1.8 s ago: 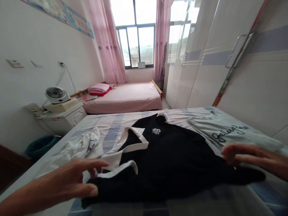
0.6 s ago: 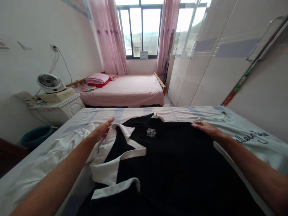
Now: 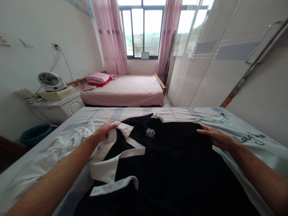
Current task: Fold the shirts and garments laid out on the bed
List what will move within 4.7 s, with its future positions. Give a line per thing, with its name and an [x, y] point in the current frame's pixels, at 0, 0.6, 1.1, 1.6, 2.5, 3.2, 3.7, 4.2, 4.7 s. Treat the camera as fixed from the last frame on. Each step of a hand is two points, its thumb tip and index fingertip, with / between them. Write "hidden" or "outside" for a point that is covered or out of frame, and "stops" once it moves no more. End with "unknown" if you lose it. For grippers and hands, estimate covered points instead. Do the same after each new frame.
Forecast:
black polo shirt with white collar: [171, 169] [163, 99] [156, 141] [156, 141] [159, 151] [160, 141] [157, 143] stops
left hand: [120, 126]/[120, 124] [98, 63]/[96, 54] [100, 156]/[106, 145] [101, 158]/[106, 149] [114, 141]/[115, 141] [118, 103]/[117, 105] [116, 126]/[115, 122] [111, 127]/[109, 127] [104, 131]/[102, 128]
right hand: [197, 130]/[192, 126] [213, 69]/[213, 63] [210, 150]/[204, 139] [214, 148]/[208, 141] [192, 136]/[189, 136] [183, 110]/[182, 110] [190, 122]/[189, 118] [192, 142]/[190, 136] [195, 141]/[191, 137]

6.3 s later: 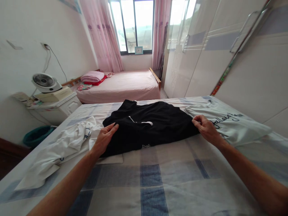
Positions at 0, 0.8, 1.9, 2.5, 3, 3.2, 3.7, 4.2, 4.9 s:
left hand: [120, 125]/[122, 124] [119, 132]/[116, 132] [136, 146]/[135, 132] [123, 128]/[122, 123] [123, 121]/[124, 116] [123, 123]/[126, 116] [119, 134]/[125, 136] [124, 137]/[128, 137] [128, 136]/[130, 131]
right hand: [192, 121]/[193, 122] [189, 122]/[187, 122] [172, 134]/[171, 124] [168, 126]/[166, 120] [146, 122]/[147, 123] [145, 123]/[145, 120] [152, 130]/[148, 129] [149, 130]/[146, 132] [147, 136]/[143, 127]

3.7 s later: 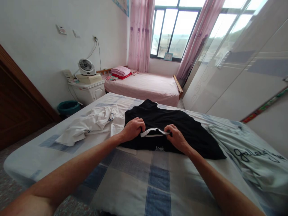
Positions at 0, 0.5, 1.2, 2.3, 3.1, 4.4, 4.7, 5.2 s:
black polo shirt with white collar: [164, 130] [165, 130] [167, 132] [158, 139] [164, 138] [163, 139] [163, 140] [163, 137]
left hand: [139, 128]/[143, 132] [142, 132]/[145, 134] [146, 133]/[147, 129] [141, 104]/[140, 105] [135, 121]/[138, 123] [135, 113]/[133, 115] [135, 114]/[134, 113] [134, 126]/[136, 122]
right hand: [169, 135]/[165, 133] [165, 135]/[163, 136] [163, 140]/[160, 130] [181, 113]/[180, 111] [196, 132]/[191, 129] [202, 120]/[202, 123] [196, 121]/[195, 121] [191, 129]/[189, 129]

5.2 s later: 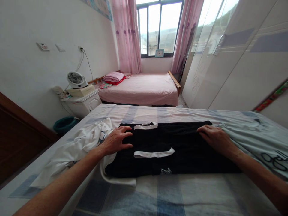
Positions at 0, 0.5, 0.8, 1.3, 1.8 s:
left hand: [131, 142]/[133, 136] [125, 135]/[127, 136] [132, 130]/[133, 129] [140, 134]/[141, 132] [141, 149]/[144, 145]
right hand: [200, 133]/[197, 132] [208, 137]/[202, 137] [193, 131]/[186, 128] [162, 130]/[161, 124] [166, 140]/[155, 139]

